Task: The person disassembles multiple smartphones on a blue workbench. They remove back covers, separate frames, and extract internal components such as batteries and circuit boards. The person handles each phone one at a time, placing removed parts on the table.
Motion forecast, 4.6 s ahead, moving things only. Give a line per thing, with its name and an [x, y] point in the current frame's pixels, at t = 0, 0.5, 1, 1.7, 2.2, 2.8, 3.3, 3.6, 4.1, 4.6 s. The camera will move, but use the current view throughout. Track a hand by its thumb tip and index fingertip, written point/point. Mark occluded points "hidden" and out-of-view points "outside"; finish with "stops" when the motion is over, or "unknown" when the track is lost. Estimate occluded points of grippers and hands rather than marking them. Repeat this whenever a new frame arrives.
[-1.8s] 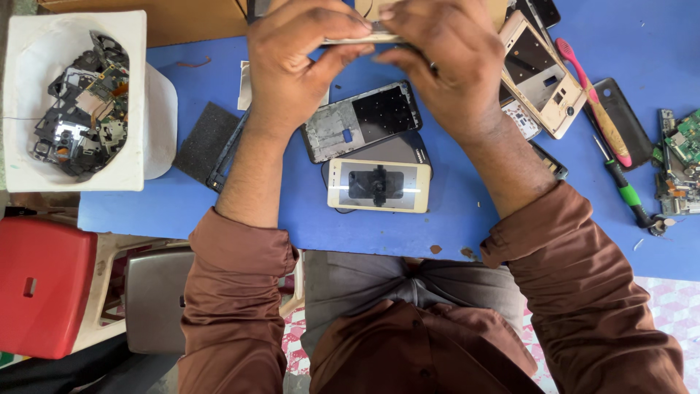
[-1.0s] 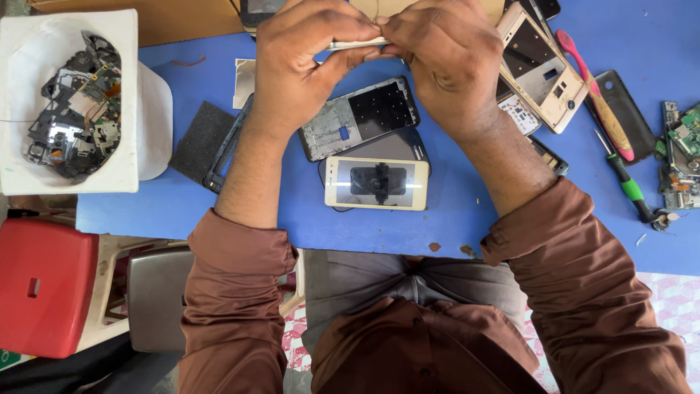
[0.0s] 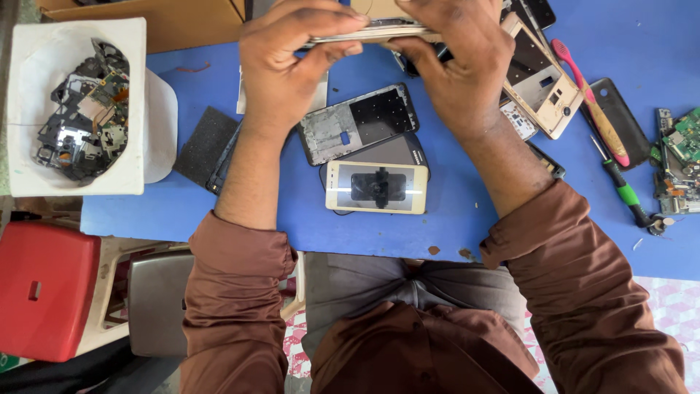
white smartphone with open back: [377, 32] [385, 39] [386, 47] [385, 51] [387, 22] [366, 40] [361, 31] [375, 41] stops
left hand: [362, 45]/[359, 23] [376, 59]/[371, 33] [378, 55]/[372, 50] [373, 50]/[367, 56] [346, 23]/outside [366, 65]/[353, 30] [367, 55]/[356, 28] [379, 58]/[370, 33] [382, 66]/[372, 49] [387, 66]/[371, 36]
right hand: [391, 42]/[405, 7] [396, 43]/[404, 28] [394, 51]/[390, 35] [394, 53]/[392, 40] [406, 28]/[421, 13] [409, 36]/[414, 29] [379, 74]/[391, 7] [390, 44]/[392, 27] [398, 35]/[393, 37] [392, 35]/[399, 26]

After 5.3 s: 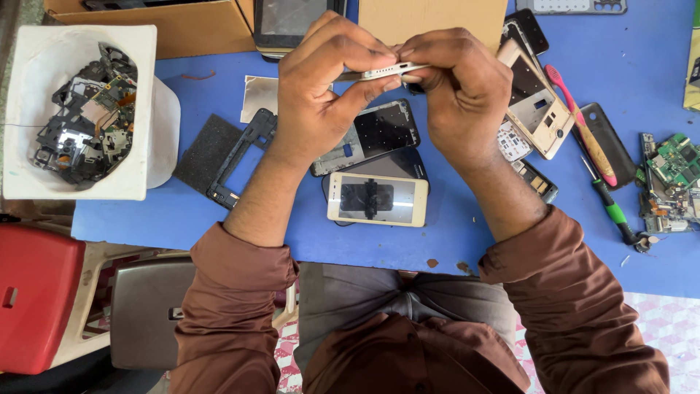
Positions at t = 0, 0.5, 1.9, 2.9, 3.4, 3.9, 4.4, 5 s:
white smartphone with open back: [387, 70] [389, 69] [392, 58] [362, 42] [344, 28] [370, 66] [389, 90] [383, 88]
left hand: [401, 81]/[385, 66] [401, 82]/[386, 67] [395, 78]/[387, 50] [284, 4]/[324, 6] [278, 5]/outside [321, 25]/[354, 30] [362, 79]/[380, 30] [370, 86]/[370, 24]
right hand: [409, 56]/[413, 57] [408, 58]/[409, 56] [423, 62]/[432, 44] [419, 67]/[405, 76] [425, 51]/[413, 14] [370, 102]/[382, 75] [374, 95]/[382, 74] [377, 103]/[375, 65]

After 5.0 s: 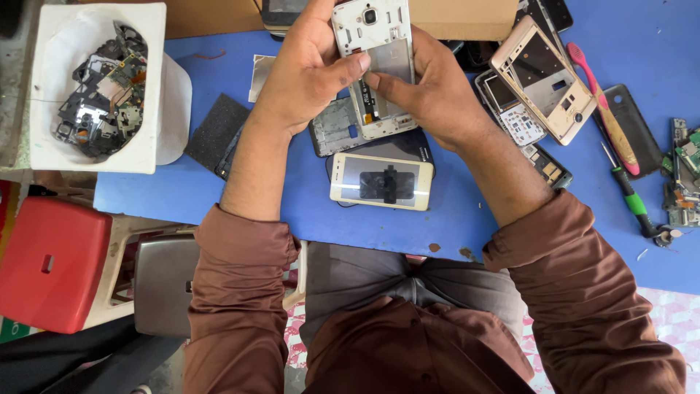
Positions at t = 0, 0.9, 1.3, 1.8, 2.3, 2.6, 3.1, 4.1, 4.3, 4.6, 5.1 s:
white smartphone with open back: [376, 63] [391, 46] [397, 44] [401, 51] [403, 50] [405, 47] [404, 50] [403, 58] [405, 64] [401, 63] [390, 61]
left hand: [364, 62]/outside [370, 62]/outside [368, 50]/outside [384, 43]/[373, 39] [385, 57]/[364, 65] [378, 40]/[360, 46] [387, 42]/[378, 37] [391, 55]/[393, 34] [388, 55]/[391, 32] [387, 53]/[387, 35] [375, 48]/[374, 34]
right hand: [369, 79]/[368, 39] [396, 42]/[386, 19] [404, 36]/[392, 20] [415, 32]/[402, 29] [416, 32]/[405, 28] [416, 29]/[405, 23] [414, 31]/[402, 23] [406, 38]/[396, 36] [405, 42]/[393, 37] [415, 39]/[397, 44] [403, 48]/[389, 39]

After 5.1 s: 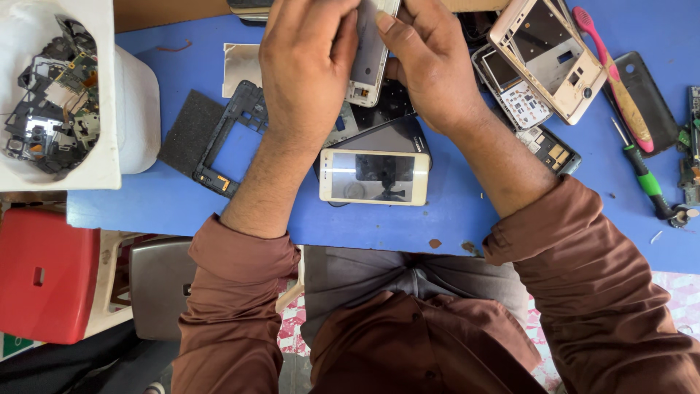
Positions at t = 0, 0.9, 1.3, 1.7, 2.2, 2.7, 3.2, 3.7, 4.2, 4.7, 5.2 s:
white smartphone with open back: [371, 33] [371, 34] [370, 30] [369, 32] [370, 31] [378, 11] [372, 11] [362, 13] outside [355, 8] [350, 15]
left hand: [352, 18]/[349, 1] [358, 19]/outside [348, 11]/[336, 10] [350, 10]/outside [355, 6]/outside [357, 26]/outside [352, 14]/outside outside/[327, 7] outside outside/[338, 0] outside/[311, 35]
right hand: [386, 15]/[368, 4] [399, 10]/[378, 14] [393, 13]/[383, 14] [384, 23]/[377, 21] [386, 23]/[377, 13] [409, 1]/outside outside [388, 10]/outside outside [381, 12]/outside [379, 18]/outside

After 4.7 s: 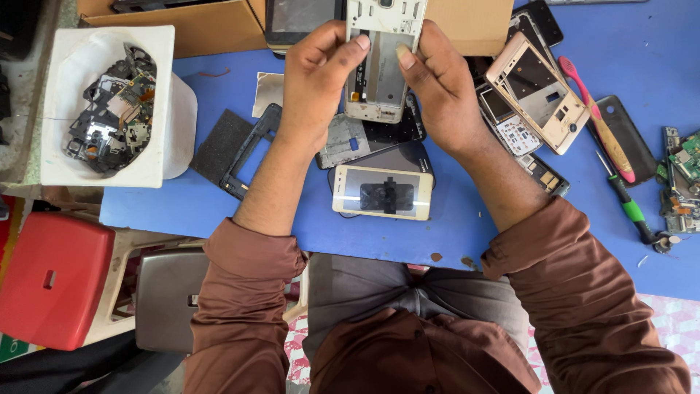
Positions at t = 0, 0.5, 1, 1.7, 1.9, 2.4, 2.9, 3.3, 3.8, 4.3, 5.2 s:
white smartphone with open back: [382, 51] [378, 56] [382, 51] [397, 45] [398, 46] [394, 48] [389, 51] [387, 53] [386, 53] [391, 48] [379, 50]
left hand: [364, 44]/[369, 46] [360, 40]/[346, 70] [362, 41]/[361, 54] [373, 78]/[381, 24] [382, 85]/[384, 22] [376, 74]/[384, 34] [375, 63]/[381, 49] [378, 60]/[381, 48] [376, 50]/[376, 50] [359, 31]/[375, 44] [362, 39]/[368, 51]
right hand: [402, 55]/[390, 36] [400, 59]/[386, 37] [405, 52]/[392, 35] [422, 39]/[408, 19] [423, 38]/[407, 24] [417, 41]/[405, 21] [411, 47]/[403, 22] [409, 50]/[406, 26] [405, 52]/[404, 25] [413, 43]/[406, 31] [399, 55]/[402, 20]

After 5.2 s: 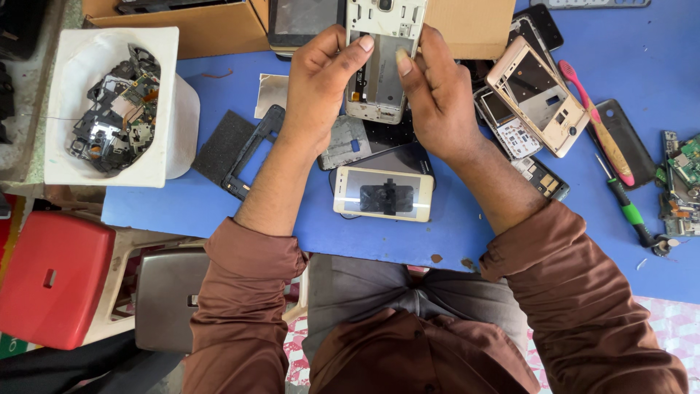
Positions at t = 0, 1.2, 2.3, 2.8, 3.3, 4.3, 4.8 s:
white smartphone with open back: [383, 53] [383, 53] [405, 51] [400, 51] [396, 48] [384, 51] [380, 53]
left hand: [366, 41]/[371, 54] [365, 43]/[378, 45] [380, 102]/[392, 18] [377, 86]/[392, 22] [376, 72]/[387, 36] [363, 45]/[380, 38] [361, 41]/[378, 28]
right hand: [402, 57]/[405, 24] [406, 56]/[407, 25] [433, 39]/[428, 40] [425, 45]/[423, 32] [420, 46]/[419, 23] [407, 56]/[411, 24] [404, 59]/[406, 23]

